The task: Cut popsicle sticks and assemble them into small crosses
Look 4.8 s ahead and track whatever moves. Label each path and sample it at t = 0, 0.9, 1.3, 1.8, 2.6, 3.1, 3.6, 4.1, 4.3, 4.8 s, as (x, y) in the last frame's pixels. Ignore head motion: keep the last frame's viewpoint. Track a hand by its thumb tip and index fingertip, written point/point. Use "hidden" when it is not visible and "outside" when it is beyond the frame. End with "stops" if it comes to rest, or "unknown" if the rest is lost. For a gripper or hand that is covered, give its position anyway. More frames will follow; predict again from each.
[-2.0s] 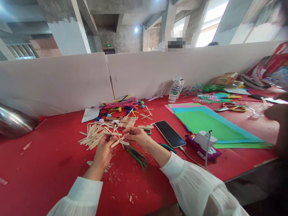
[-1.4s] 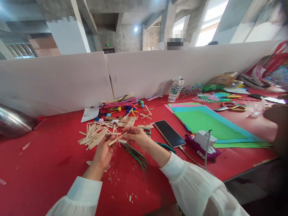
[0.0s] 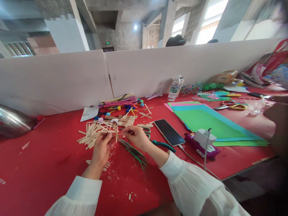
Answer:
wooden popsicle-stick cross: (117, 134) (117, 135) (116, 133) (121, 127) (118, 130) (118, 131) (117, 132) (118, 132) (117, 133) (116, 136)
wooden popsicle-stick cross: hidden hidden hidden (106, 133) (113, 141) (112, 142) (110, 143) (111, 146) stops
left hand: (113, 134)/(109, 134) (113, 133)/(110, 134) (111, 133)/(109, 133) (107, 132)/(105, 135) (117, 135)/(116, 138) (112, 134)/(115, 136) (111, 135)/(116, 136) (115, 135)/(118, 133) (114, 134)/(117, 134) (116, 137)/(116, 136)
right hand: (124, 135)/(122, 134) (123, 132)/(124, 132) (122, 134)/(123, 131) (127, 128)/(128, 126) (124, 131)/(125, 130) (124, 132)/(124, 131) (124, 132)/(124, 132) (125, 132)/(124, 132) (124, 134)/(122, 134) (124, 135)/(121, 135)

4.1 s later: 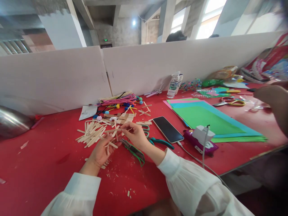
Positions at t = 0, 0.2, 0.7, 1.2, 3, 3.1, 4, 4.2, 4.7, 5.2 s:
wooden popsicle-stick cross: (116, 130) (115, 132) (114, 134) (115, 132) (152, 109) stops
wooden popsicle-stick cross: (109, 144) (109, 144) (110, 145) (110, 145) (107, 144) (107, 142) (109, 132) (110, 130) (114, 134) (115, 134)
left hand: (113, 133)/(116, 131) (112, 132)/(116, 132) (115, 135)/(115, 134) (114, 135)/(113, 133) (109, 134)/(110, 132) (106, 133)/(108, 131) (98, 129)/(104, 126) (98, 129)/(107, 127) (113, 135)/(111, 125) (114, 134)/(108, 123)

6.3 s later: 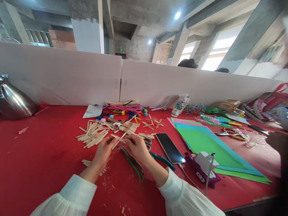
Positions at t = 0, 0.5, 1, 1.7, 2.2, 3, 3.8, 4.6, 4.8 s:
left hand: (120, 138)/(118, 139) (120, 138)/(118, 140) (121, 141)/(119, 139) (121, 142)/(117, 144) (122, 144)/(120, 142) (121, 142)/(120, 137) (119, 140)/(121, 137) (119, 139)/(122, 140) (121, 140)/(122, 142)

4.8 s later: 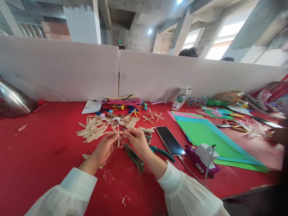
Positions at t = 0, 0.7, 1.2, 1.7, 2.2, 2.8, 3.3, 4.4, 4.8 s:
left hand: (120, 134)/(121, 136) (122, 137)/(123, 135) (122, 136)/(123, 137) (121, 137)/(122, 136) (118, 136)/(119, 137) (119, 137)/(122, 137) (120, 137)/(121, 143) (119, 133)/(115, 136) (119, 134)/(116, 135)
right hand: (124, 132)/(124, 134) (126, 132)/(125, 135) (125, 133)/(124, 135) (124, 133)/(124, 136) (119, 138)/(124, 128) (123, 140)/(125, 130) (122, 140)/(124, 131) (124, 133)/(125, 138) (123, 135)/(125, 141)

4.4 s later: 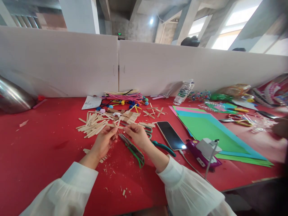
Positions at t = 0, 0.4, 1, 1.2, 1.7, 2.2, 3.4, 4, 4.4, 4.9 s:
wooden popsicle-stick cross: (117, 127) (117, 127) (118, 126) (118, 126) (118, 127) (118, 128) (118, 128) (119, 127) (153, 108) (159, 101)
left hand: (118, 128)/(115, 132) (118, 129)/(116, 130) (119, 129)/(117, 128) (118, 128)/(116, 128) (119, 130)/(116, 129) (120, 131)/(117, 131) (121, 130)/(118, 129) (119, 128)/(118, 130) (117, 126)/(118, 129) (121, 130)/(121, 132)
right hand: (124, 128)/(125, 133) (123, 130)/(125, 136) (123, 129)/(123, 134) (124, 130)/(122, 134) (124, 130)/(121, 133) (123, 131)/(122, 133) (122, 129)/(126, 135) (124, 130)/(122, 130) (154, 109)/(153, 109) (161, 104)/(163, 103)

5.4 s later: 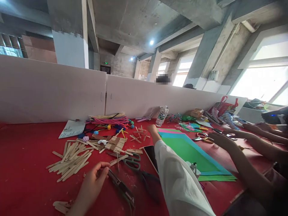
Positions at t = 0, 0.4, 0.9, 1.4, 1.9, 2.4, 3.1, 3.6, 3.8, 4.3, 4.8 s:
wooden popsicle-stick cross: (118, 160) (118, 160) (118, 160) (118, 160) (118, 160) (118, 160) (118, 160) (118, 160) (118, 160) (120, 155) (111, 162)
right hand: (146, 126)/(148, 125) (138, 138)/(140, 137) (139, 141)/(140, 140) (136, 151)/(136, 149) (138, 154)/(138, 154) (136, 149)/(135, 149) (132, 151)/(132, 152) (131, 150)/(132, 152) (133, 147)/(135, 147) (125, 154)/(126, 155) (115, 164)/(119, 167)

